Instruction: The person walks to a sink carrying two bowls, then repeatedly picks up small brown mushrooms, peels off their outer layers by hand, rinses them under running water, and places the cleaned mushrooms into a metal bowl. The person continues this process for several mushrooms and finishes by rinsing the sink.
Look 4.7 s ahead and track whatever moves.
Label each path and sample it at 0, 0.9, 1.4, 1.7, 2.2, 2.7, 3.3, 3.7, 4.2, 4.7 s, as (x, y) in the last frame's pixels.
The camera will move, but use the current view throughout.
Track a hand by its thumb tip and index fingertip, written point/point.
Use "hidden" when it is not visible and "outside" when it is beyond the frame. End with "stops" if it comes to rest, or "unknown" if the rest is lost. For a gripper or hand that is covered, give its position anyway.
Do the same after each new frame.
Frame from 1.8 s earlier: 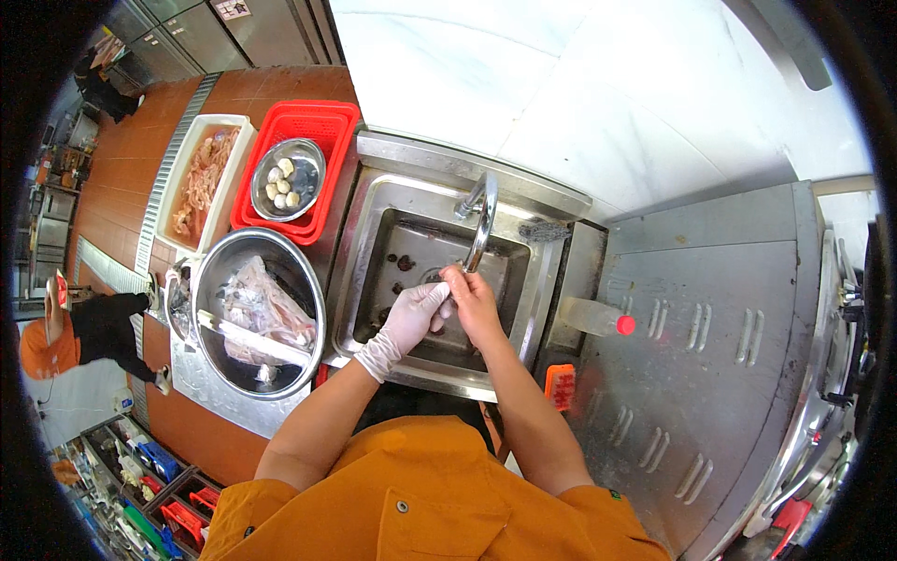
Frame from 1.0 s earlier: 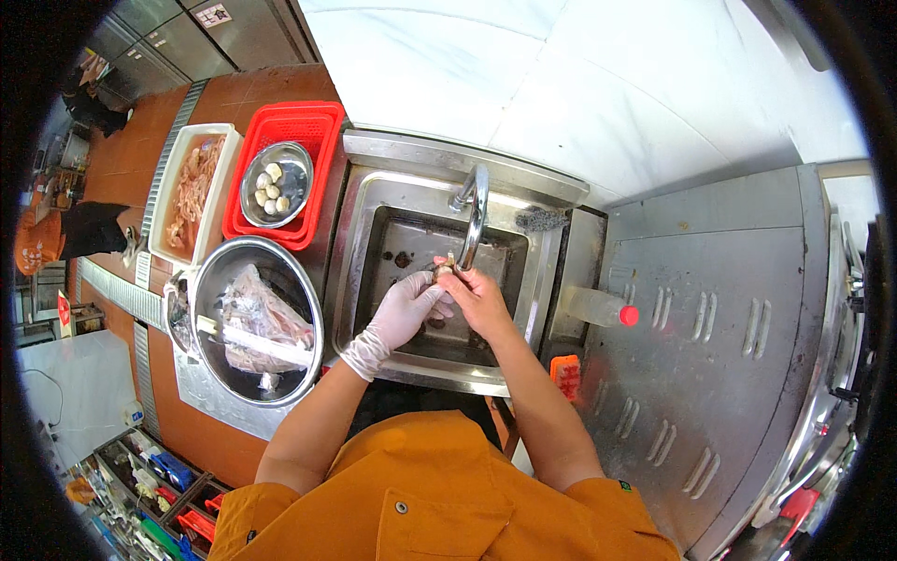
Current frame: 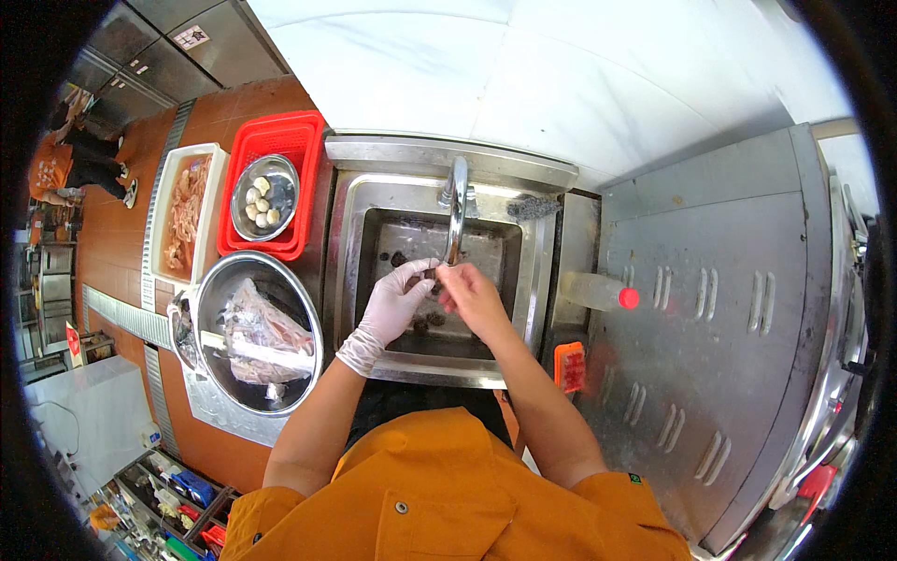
small round mushroom: (429, 276) (434, 283) hidden hidden hidden (277, 183) stops
left hand: (429, 284)/(434, 264) (420, 281)/(431, 268) (426, 290)/(435, 275) (437, 255)/(448, 247) (273, 196)/(271, 178) (384, 287)/(387, 273) (440, 279)/(436, 256) (441, 294)/(430, 260) (454, 294)/(444, 271) (440, 278)/(439, 264)
right hand: (442, 274)/(446, 282) (440, 279)/(441, 276) (460, 282)/(469, 263) (466, 252)/(466, 253) (405, 274)/(400, 255) (435, 260)/(436, 252) (447, 251)/(441, 254) (439, 265)/(430, 268) (454, 267)/(449, 269) (453, 268)/(438, 284)

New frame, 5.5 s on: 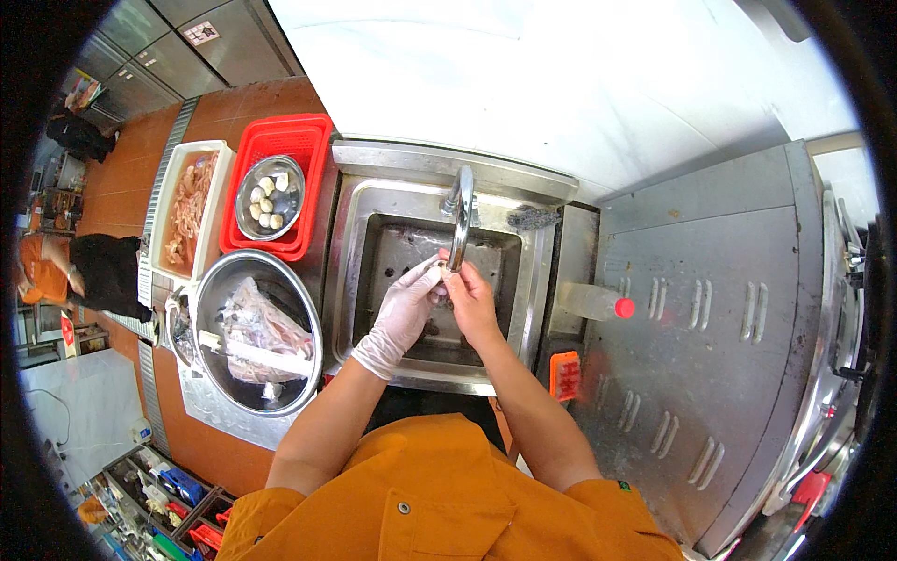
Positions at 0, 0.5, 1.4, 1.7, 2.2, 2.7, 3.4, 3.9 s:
left hand: (435, 271)/(445, 259) (432, 269)/(445, 263) (430, 274)/(440, 270) (426, 275)/(435, 269) (443, 289)/(441, 269) (446, 288)/(444, 268) (438, 286)/(441, 259) (432, 282)/(435, 258)
right hand: (450, 270)/(441, 254) (453, 265)/(442, 257) (453, 268)/(445, 271) (450, 274)/(442, 273) (448, 273)/(447, 278) (456, 269)/(453, 274) (446, 268)/(446, 270) (446, 272)/(444, 274)

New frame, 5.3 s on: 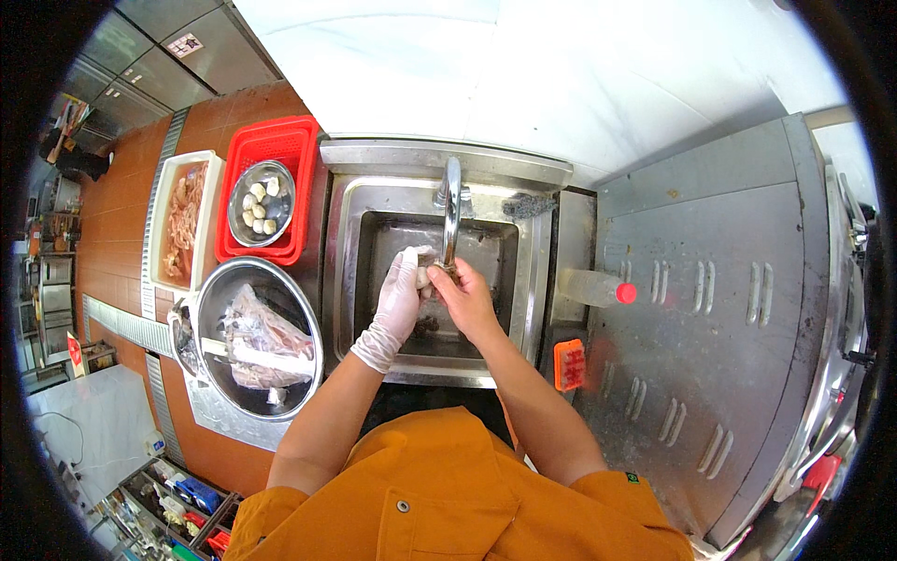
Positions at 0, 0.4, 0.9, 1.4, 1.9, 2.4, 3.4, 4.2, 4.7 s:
small round mushroom: (423, 276) (421, 274) (421, 267) hidden hidden hidden (276, 222) stops
left hand: (411, 252)/(430, 254) (407, 245)/(421, 261) (405, 240)/(433, 245) (456, 287)/(466, 255) (417, 248)/(412, 248) (262, 189)/(256, 182) (377, 317)/(376, 303) (426, 283)/(417, 262) (437, 295)/(432, 270)
right hand: (430, 271)/(429, 272) (425, 271)/(426, 266) (442, 270)/(440, 272) (463, 301)/(481, 287) (454, 309)/(461, 294) (442, 325)/(439, 314) (421, 283)/(422, 272) (440, 268)/(427, 260) (441, 283)/(438, 273)

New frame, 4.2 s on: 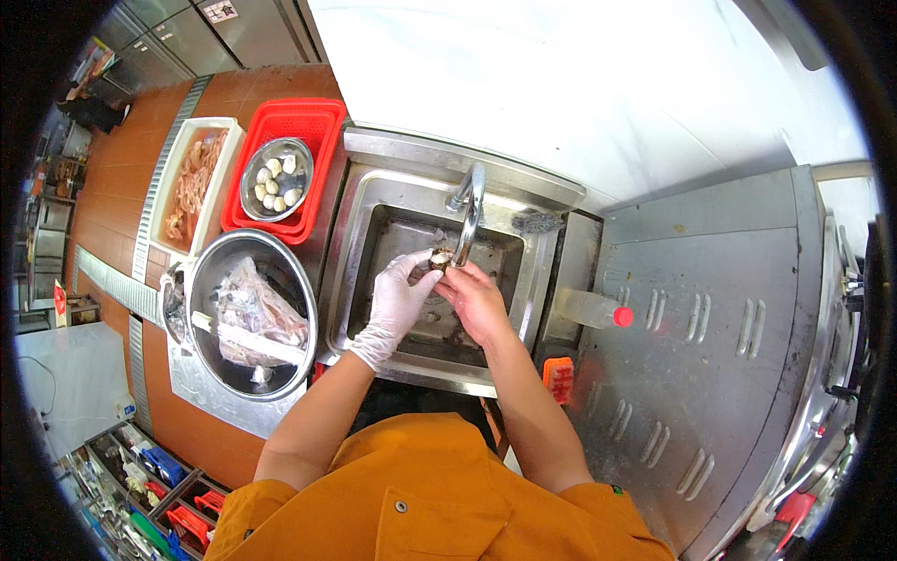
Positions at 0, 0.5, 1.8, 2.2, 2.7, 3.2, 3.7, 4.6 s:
left hand: (438, 275)/(432, 254) (447, 289)/(445, 265) (448, 285)/(443, 258) (451, 280)/(449, 249) (450, 280)/(449, 248) (446, 284)/(447, 254) (433, 286)/(439, 259) (449, 282)/(450, 250)
right hand: (454, 263)/(442, 254) (452, 278)/(449, 269) (448, 273)/(445, 270) (450, 264)/(450, 270) (454, 257)/(451, 263) (451, 261)/(449, 263) (445, 273)/(442, 273) (453, 268)/(450, 267)

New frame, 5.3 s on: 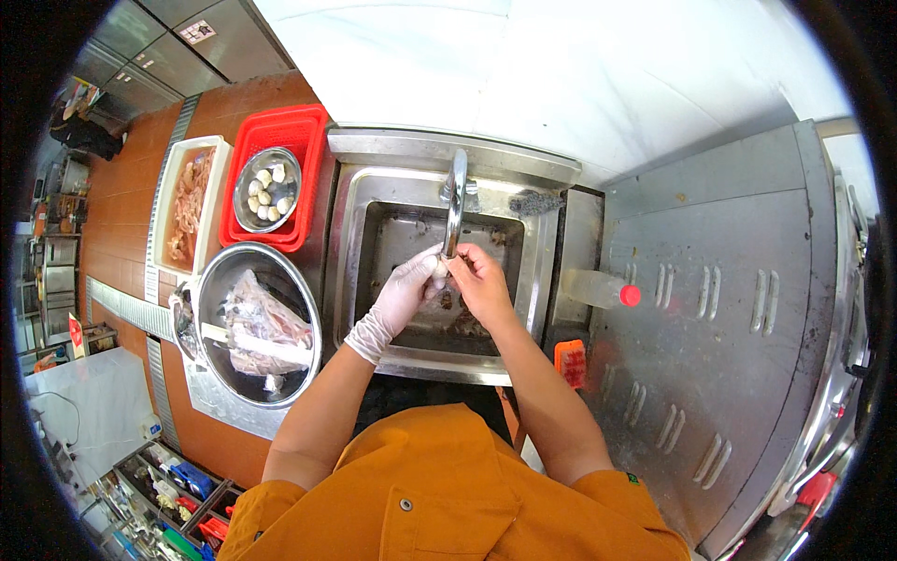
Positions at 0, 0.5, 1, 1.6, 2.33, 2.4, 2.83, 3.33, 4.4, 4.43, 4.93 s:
small round mushroom: hidden hidden hidden hidden hidden hidden hidden hidden (404, 288) (410, 281) (447, 251)
left hand: (435, 258)/(449, 268) (419, 235)/(447, 246) (432, 242)/(447, 266) (438, 251)/(451, 266) (440, 250)/(453, 253) (441, 251)/(454, 253) (442, 248)/(458, 247) (432, 246)/(451, 247) (358, 293)/(354, 271) (361, 292)/(357, 270) (425, 266)/(422, 250)
right hand: (445, 260)/(443, 262) (449, 259)/(451, 249) (446, 271)/(450, 267) (459, 274)/(460, 273) (447, 265)/(445, 266) (448, 265)/(444, 266) (448, 268)/(444, 268) (442, 272)/(445, 269) (403, 293)/(402, 284) (405, 288)/(405, 279) (443, 244)/(442, 246)

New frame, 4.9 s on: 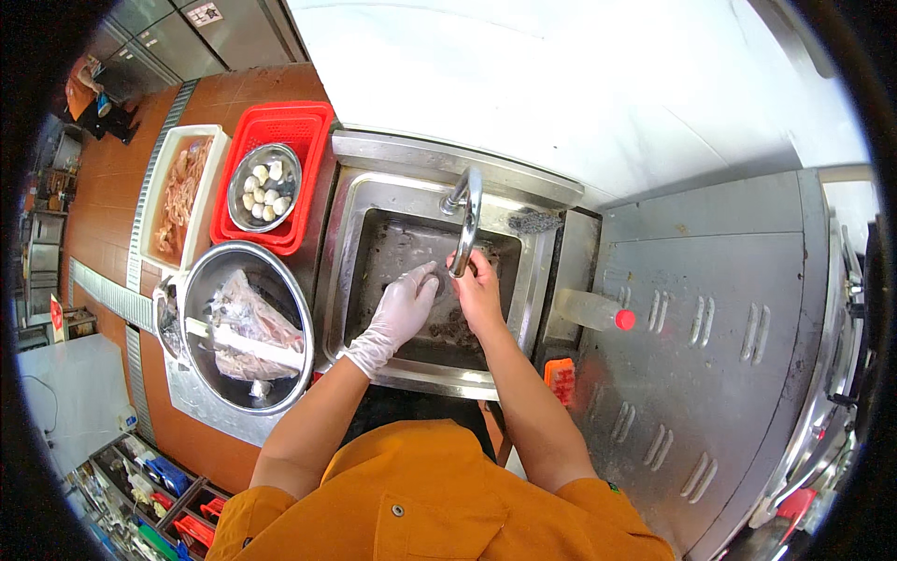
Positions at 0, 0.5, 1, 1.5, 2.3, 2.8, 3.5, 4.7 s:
small round mushroom: (455, 266) (440, 278) (443, 277) (437, 280) (389, 246) hidden hidden hidden
left hand: (433, 281)/(429, 264) (448, 291)/(447, 270) (446, 288)/(444, 274) (449, 291)/(450, 280) (385, 238)/(404, 227) (328, 219)/(323, 198) (448, 285)/(446, 270) (438, 256)/(449, 266)
right hand: (452, 259)/(450, 261) (455, 267)/(447, 276) (460, 271)/(448, 278) (446, 281)/(447, 286) (458, 313)/(468, 310) (392, 325)/(385, 313) (460, 260)/(451, 266) (450, 264)/(450, 261)

